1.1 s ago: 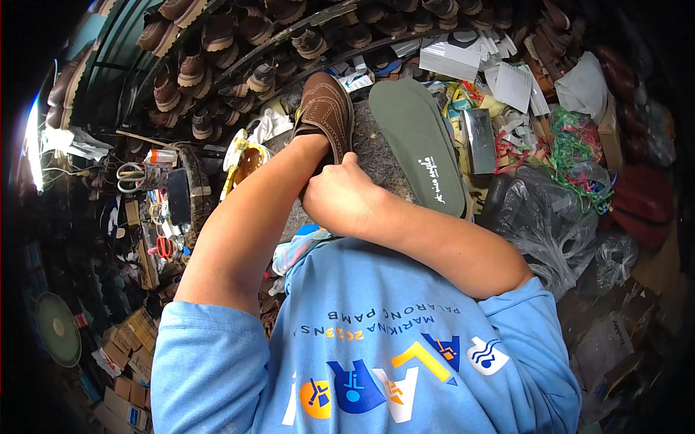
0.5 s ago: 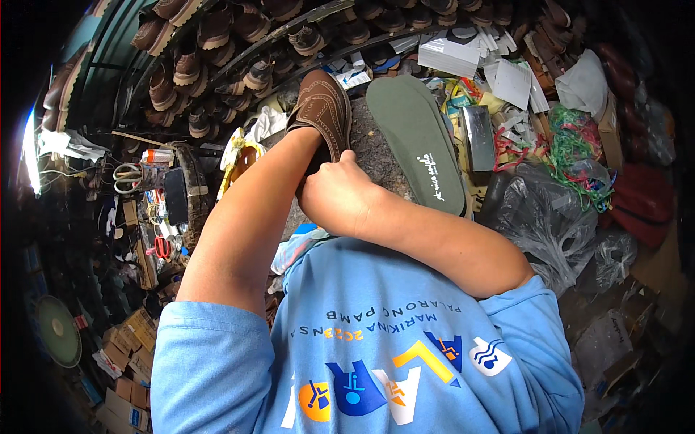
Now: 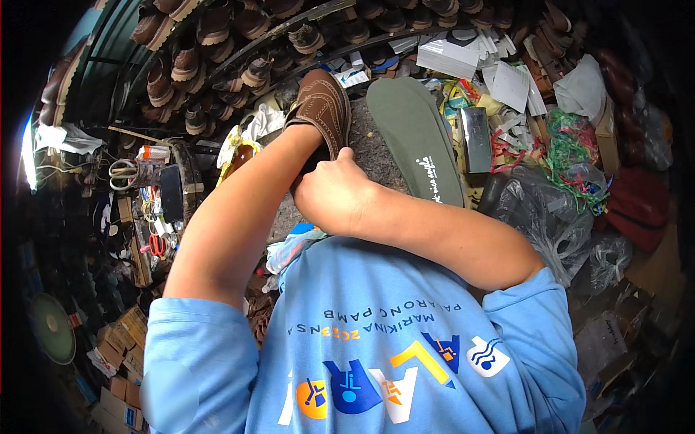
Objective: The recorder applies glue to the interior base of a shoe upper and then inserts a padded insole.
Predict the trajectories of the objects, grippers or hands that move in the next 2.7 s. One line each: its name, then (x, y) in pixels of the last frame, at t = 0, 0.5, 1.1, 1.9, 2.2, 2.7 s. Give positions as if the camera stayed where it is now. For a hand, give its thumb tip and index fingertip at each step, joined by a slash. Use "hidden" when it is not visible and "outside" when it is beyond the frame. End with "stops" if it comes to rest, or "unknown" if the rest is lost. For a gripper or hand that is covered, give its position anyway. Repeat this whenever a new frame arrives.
brown leather brogue shoe: (324, 119) (320, 117) (323, 130) (321, 131) (319, 128) (314, 109)
left hand: (333, 123)/(330, 119) (285, 159)/(303, 154) (322, 222)/(321, 222) (317, 218)/(315, 218) (303, 218)/(300, 214) (323, 224)/(326, 213)
right hand: (322, 207)/(323, 208) (327, 204)/(328, 197) (359, 180)/(363, 179) (351, 192)/(356, 188) (341, 194)/(346, 191) (334, 191)/(339, 186)

